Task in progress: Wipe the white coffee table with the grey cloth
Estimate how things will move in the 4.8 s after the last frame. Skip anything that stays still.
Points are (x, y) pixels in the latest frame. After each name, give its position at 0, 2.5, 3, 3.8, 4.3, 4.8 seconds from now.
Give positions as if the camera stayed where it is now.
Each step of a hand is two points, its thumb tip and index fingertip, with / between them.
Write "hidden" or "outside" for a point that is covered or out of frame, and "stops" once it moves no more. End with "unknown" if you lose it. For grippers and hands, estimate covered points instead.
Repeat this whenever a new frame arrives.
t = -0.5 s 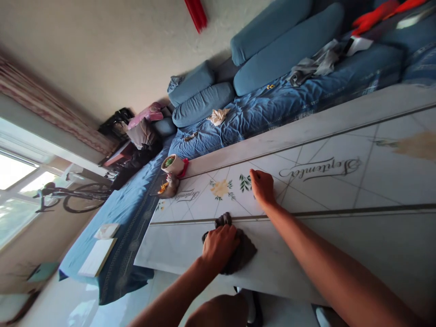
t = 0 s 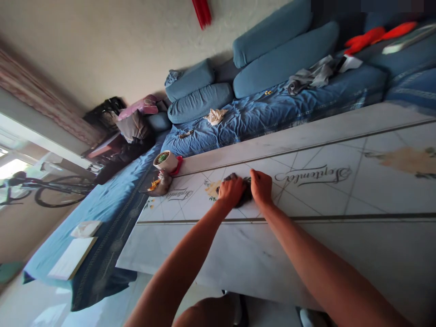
grey cloth: (236, 190) (252, 225) (130, 248) (166, 228) (286, 233) (278, 271)
left hand: (244, 186)/(241, 187) (262, 243)/(261, 227) (138, 246)/(139, 233) (176, 224)/(174, 213) (268, 219)/(271, 198) (196, 222)/(196, 209)

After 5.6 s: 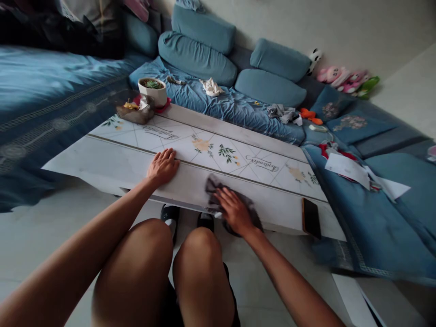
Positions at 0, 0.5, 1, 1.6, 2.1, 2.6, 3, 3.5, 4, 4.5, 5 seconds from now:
grey cloth: (231, 205) (202, 198) (260, 201) (238, 138) (200, 165) (257, 166) (203, 143) (239, 182) (232, 160) (235, 164) (242, 188)
left hand: (177, 161)/(174, 152) (176, 161)/(176, 153) (167, 154)/(170, 148) (166, 152)/(166, 143) stops
right hand: (222, 209)/(213, 196) (189, 200)/(180, 190) (246, 186)/(247, 176) (234, 129)/(237, 127) (186, 163)/(185, 150) (248, 156)/(251, 150) (191, 136)/(196, 129) (229, 172)/(228, 162) (223, 150)/(223, 144) (226, 153)/(225, 147) (230, 176)/(229, 165)

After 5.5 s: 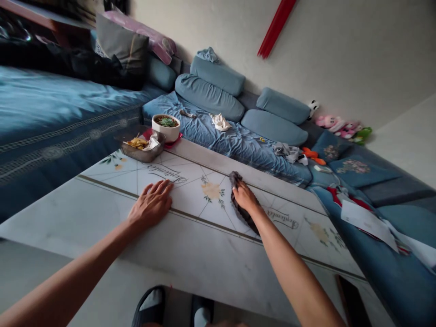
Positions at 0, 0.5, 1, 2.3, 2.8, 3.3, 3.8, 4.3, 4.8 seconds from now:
grey cloth: (243, 200) (255, 235) (258, 241) (242, 195) (269, 283) (213, 173) (254, 251) (185, 199) (266, 225)
left hand: (169, 196)/(173, 185) (168, 198)/(173, 185) (169, 197)/(173, 185) (170, 197)/(174, 185) (169, 197)/(174, 185) (169, 197)/(175, 185) (157, 197)/(164, 186) (152, 194)/(161, 178) (125, 195)/(129, 182)
right hand: (234, 187)/(233, 179) (241, 218)/(238, 205) (244, 224)/(241, 210) (234, 182)/(233, 176) (253, 275)/(253, 251) (201, 166)/(206, 158) (242, 244)/(243, 223) (169, 192)/(174, 178) (254, 207)/(258, 198)

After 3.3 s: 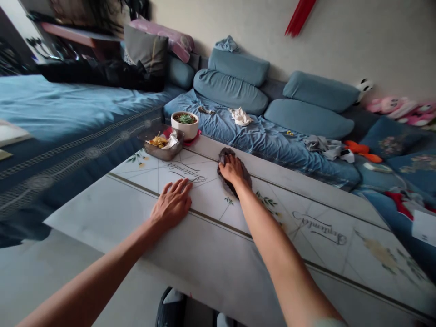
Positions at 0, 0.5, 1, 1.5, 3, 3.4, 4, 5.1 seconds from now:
grey cloth: (232, 172) (284, 265) (204, 199) (298, 235) (241, 252) (291, 216) (311, 312) (303, 204)
left hand: (187, 196)/(193, 184) (175, 196)/(182, 184) (170, 192)/(179, 176) (146, 193)/(149, 180) (146, 192)/(146, 177) stops
right hand: (220, 163)/(225, 156) (268, 255)/(269, 230) (187, 191)/(192, 177) (282, 212)/(286, 200) (222, 248)/(218, 222) (279, 200)/(284, 191) (286, 288)/(280, 255) (296, 191)/(299, 184)

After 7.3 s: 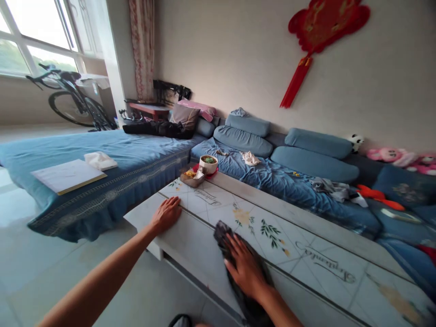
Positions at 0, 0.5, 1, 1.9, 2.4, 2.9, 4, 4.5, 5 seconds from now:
grey cloth: (242, 270) (272, 233) (264, 290) (282, 294) (228, 229) (291, 257) (310, 287) (310, 270) outside
left hand: (180, 210)/(182, 203) (181, 210)/(182, 203) (180, 210)/(181, 202) (181, 210)/(181, 202) (181, 210)/(180, 202) (182, 209)/(180, 201) (269, 268)/(277, 259) (275, 273)/(280, 257) (210, 240)/(213, 229)
right hand: (221, 251)/(218, 231) (260, 218)/(264, 211) (245, 273)/(240, 249) (264, 277)/(259, 251) (217, 224)/(219, 211) (274, 240)/(278, 228) (294, 262)/(295, 247) (295, 249)/(297, 240) (336, 305)/(338, 285)

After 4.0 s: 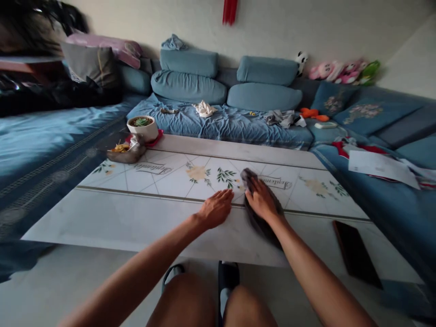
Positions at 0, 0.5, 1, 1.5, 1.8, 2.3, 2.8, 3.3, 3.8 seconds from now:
grey cloth: (261, 203) (262, 190) (295, 227) (189, 208) (263, 253) (171, 241) (279, 248) (184, 230) (189, 215)
left hand: (227, 205)/(234, 195) (233, 206)/(237, 192) (165, 207)/(169, 194) (150, 203)/(153, 191) (152, 203)/(154, 190) (144, 200)/(151, 191) (149, 200)/(153, 189) (145, 199)/(150, 192) (205, 211)/(199, 192)
right hand: (249, 191)/(249, 178) (250, 180)/(252, 171) (278, 207)/(281, 192) (176, 207)/(174, 191) (251, 252)/(236, 230) (157, 257)/(147, 232) (272, 254)/(258, 233) (161, 235)/(162, 215) (223, 186)/(212, 185)

